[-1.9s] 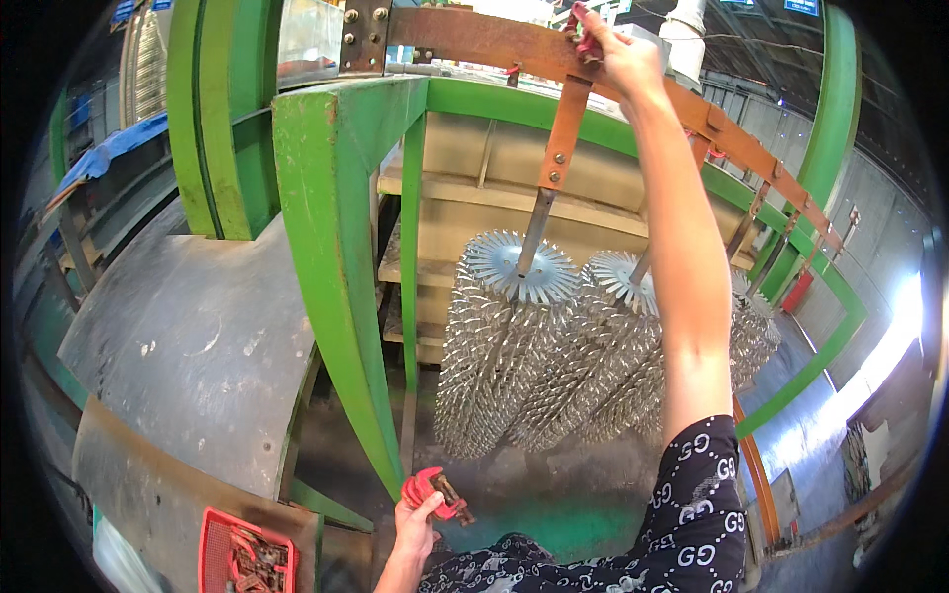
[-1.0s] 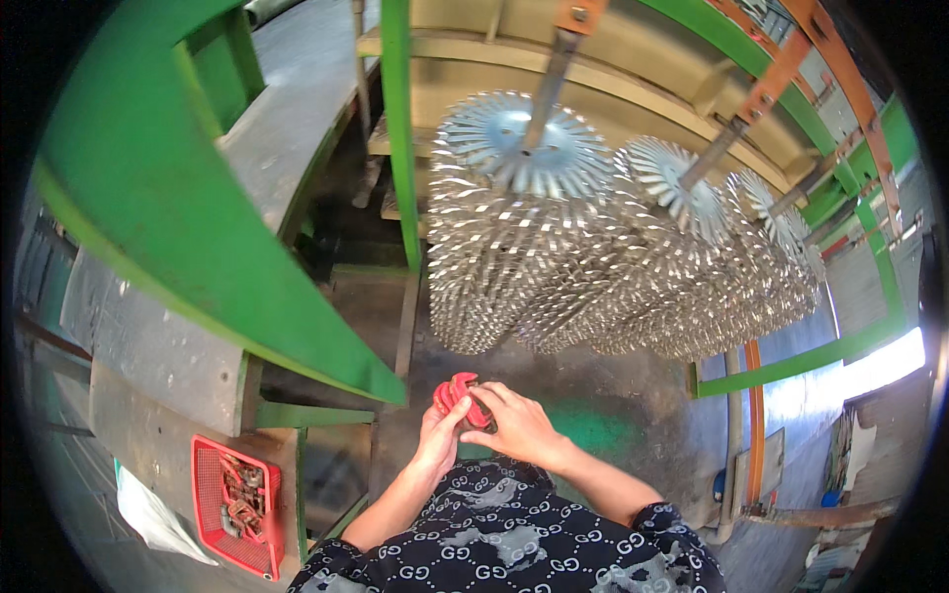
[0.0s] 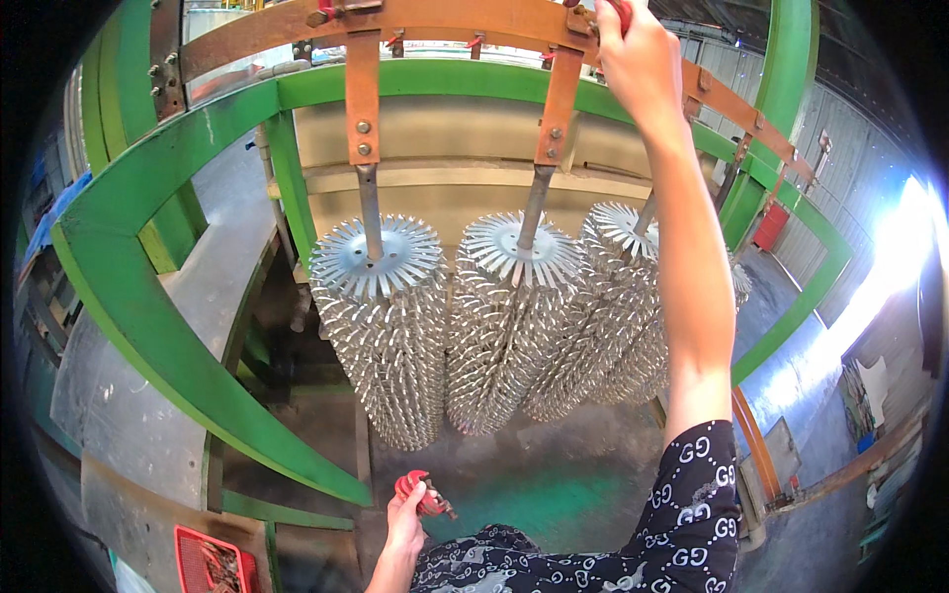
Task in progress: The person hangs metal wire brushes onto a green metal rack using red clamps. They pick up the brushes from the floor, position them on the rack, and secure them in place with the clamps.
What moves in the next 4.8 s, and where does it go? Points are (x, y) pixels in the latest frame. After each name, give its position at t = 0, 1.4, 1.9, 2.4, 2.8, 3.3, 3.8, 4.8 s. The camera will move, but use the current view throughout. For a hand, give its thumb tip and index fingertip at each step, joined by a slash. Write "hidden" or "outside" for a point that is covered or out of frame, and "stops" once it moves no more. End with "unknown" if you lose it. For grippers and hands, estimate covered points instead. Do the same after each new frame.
red C-clamp: (614, 15) (567, 8) stops
red C-clamp: (421, 491) (641, 312) (696, 64) (712, 83) stops
red C-clamp: (414, 489) (522, 463) (518, 451) (520, 457) (603, 443) (707, 367) (799, 141) (800, 156)
red C-clamp: (408, 489) (532, 454) (528, 440) (530, 446) (616, 432) (637, 446) (598, 460) (672, 201)
left hand: (420, 484)/(424, 481) (526, 451)/(531, 453) (523, 438)/(527, 441) (531, 446)/(530, 444) (617, 438)/(616, 437) (640, 452)/(626, 448) (599, 468)/(589, 462) (766, 102)/(759, 87)
right hand: (604, 1)/(604, 0) (664, 318)/(654, 302) (710, 45)/(711, 37) (668, 279)/(665, 278) (620, 455)/(612, 427) (723, 361)/(715, 355) (804, 143)/(803, 136) (709, 350)/(705, 346)

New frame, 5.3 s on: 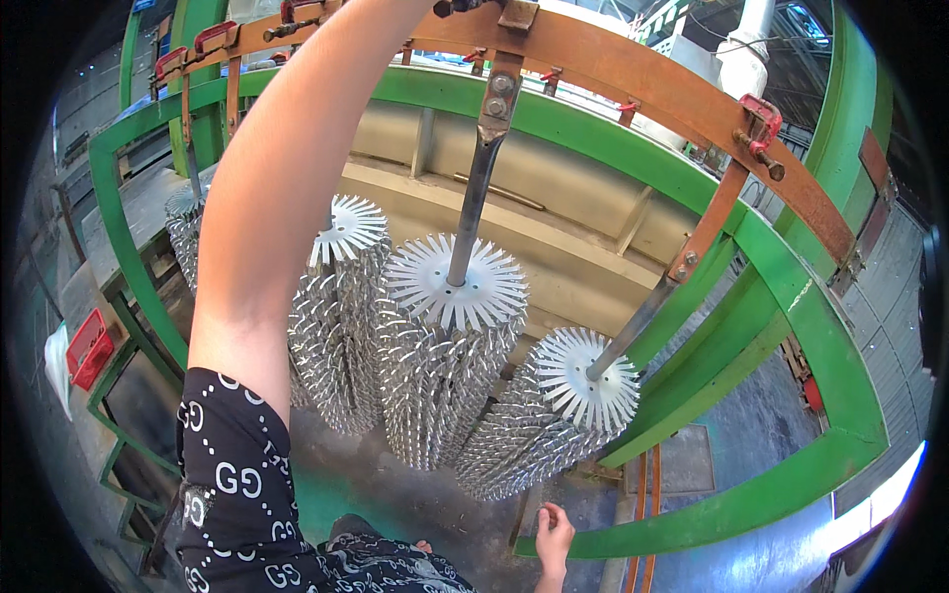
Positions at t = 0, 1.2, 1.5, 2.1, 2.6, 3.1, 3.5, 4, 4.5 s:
red C-clamp: (171, 62) (171, 62) (171, 64) (171, 67) (171, 70) (212, 21) (124, 243) (131, 368) (129, 355)
red C-clamp: (467, 4) hidden hidden hidden outside stops
short metal pipe wrench: hidden hidden hidden hidden (69, 361) (113, 392) (116, 370) (116, 379) (113, 354)
left hand: outside (158, 414)/(182, 399) (150, 400)/(143, 369) (80, 381)/(77, 382) (70, 371)/(72, 375) (119, 388)/(121, 400) (123, 371)/(129, 371) (124, 378)/(125, 371) (117, 358)/(122, 360)
right hand: (542, 511)/(546, 507) (177, 438)/(182, 410) (156, 377)/(149, 397) (161, 315)/(166, 313) (152, 77)/(163, 64) (190, 27)/(204, 12) (117, 247)/(126, 237) (125, 372)/(134, 366) (126, 356)/(132, 353)

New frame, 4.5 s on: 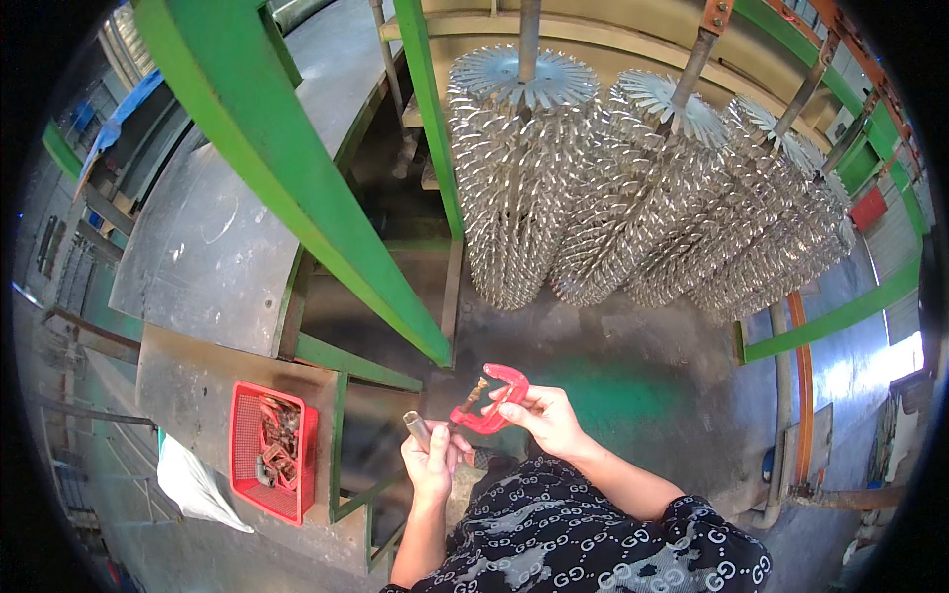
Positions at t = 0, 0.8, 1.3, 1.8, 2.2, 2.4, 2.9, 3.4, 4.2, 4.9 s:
red C-clamp: (491, 400) (547, 318) (467, 75) outside outside outside outside outside outside outside
short metal pipe wrench: (418, 430) (460, 340) (408, 134) outside outside outside outside outside outside outside
left hand: (446, 426)/(445, 421) (483, 339)/(496, 345) (467, 94)/(457, 75) outside outside outside outside outside stops
right hand: (502, 407)/(490, 393) (570, 322)/(554, 305) (506, 87)/(498, 67) outside outside outside outside outside unknown

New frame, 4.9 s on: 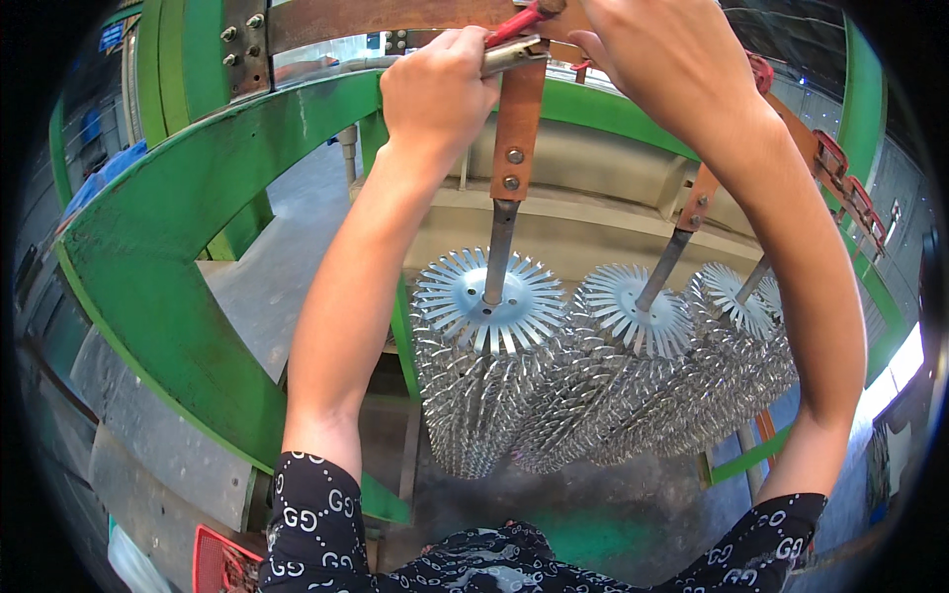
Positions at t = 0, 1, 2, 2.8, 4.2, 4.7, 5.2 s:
red C-clamp: (519, 22) (513, 24) (509, 32) (505, 34) (512, 25) (495, 30) (516, 23)
short metal pipe wrench: (510, 56) (498, 59) (514, 58) (508, 56) (478, 53) (452, 47) (427, 58)
left hand: (483, 64)/(481, 41) (475, 67)/(479, 36) (483, 65)/(480, 37) (486, 63)/(482, 39) (480, 59)/(479, 33) (485, 56)/(469, 53) (477, 59)/(460, 58)
right hand: (587, 18)/outside (531, 23)/outside (558, 19)/(584, 17) (552, 20)/(563, 10) (559, 4)/outside (551, 20)/(562, 11) (540, 88)/outside

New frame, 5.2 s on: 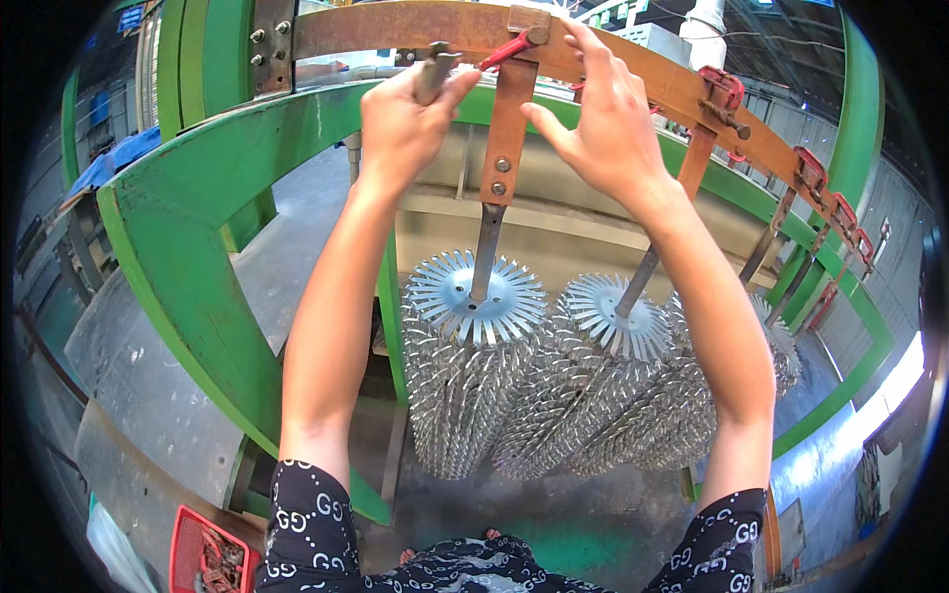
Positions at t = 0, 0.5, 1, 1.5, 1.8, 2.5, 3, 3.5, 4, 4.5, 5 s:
red C-clamp: (510, 47) (523, 41) (515, 45) (507, 49) (514, 44) (521, 31) (514, 38) (514, 29) hidden hidden hidden
short metal pipe wrench: (433, 74) (508, 71) (532, 65) (510, 41) (482, 73) (518, 51) (509, 72) (531, 62) (517, 39) (504, 18) hidden
left hand: (476, 78)/(462, 76) (509, 95)/(498, 46) (536, 87)/(518, 33) (488, 54)/(534, 12) (493, 84)/(494, 30) (514, 76)/(524, 22) (523, 87)/(507, 39) (549, 65)/(515, 29) (534, 7)/(485, 41) (524, 28)/(469, 26) (526, 41)/(491, 28)
right hand: (529, 105)/(565, 24) (481, 55)/(513, 10) (498, 45)/(508, 18) (466, 61)/(494, 18) (473, 60)/(509, 37) (474, 52)/(499, 17) (470, 48)/(504, 27) (501, 35)/(507, 20) (488, 38)/(496, 13) (478, 45)/(491, 30) (462, 68)/(491, 36)

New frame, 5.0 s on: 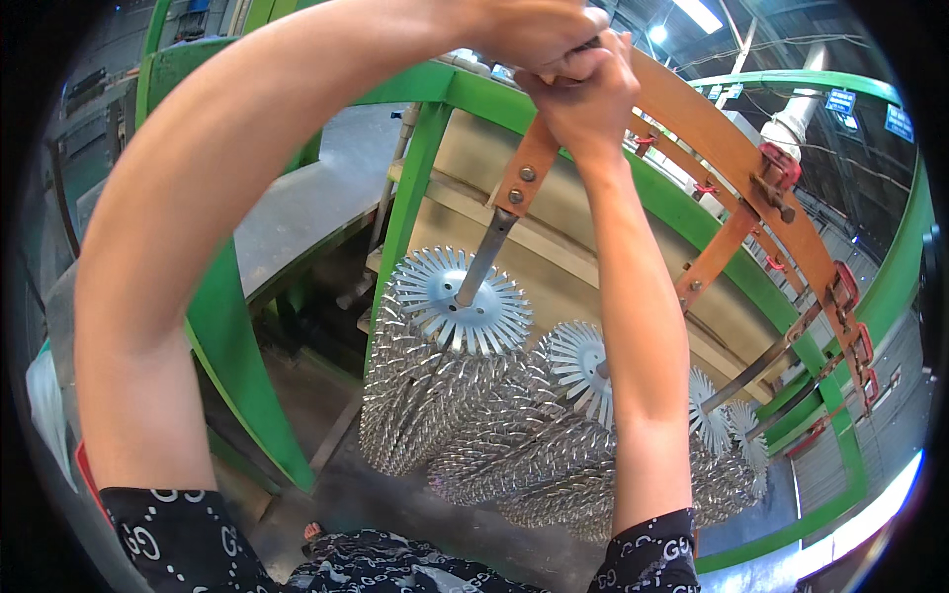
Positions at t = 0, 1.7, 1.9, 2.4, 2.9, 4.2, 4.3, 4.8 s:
red C-clamp: (780, 169) (833, 288) (502, 536) outside outside (686, 270) (695, 217) (730, 197)
short metal pipe wrench: hidden (293, 511) (336, 540) outside (378, 590) (651, 302) (678, 230) (705, 221)
left hand: (589, 54)/(559, 33) (310, 516)/(313, 507) (364, 552)/(366, 531) outside outside/(411, 590) (686, 292)/(688, 267) (697, 234)/(687, 217) (721, 213)/(720, 192)
right hand: (521, 66)/(558, 42) (846, 278)/(851, 260) (499, 551)/(510, 534) outside outside/(486, 584) (738, 404)/(732, 391) (756, 350)/(758, 327) (734, 205)/(751, 190)

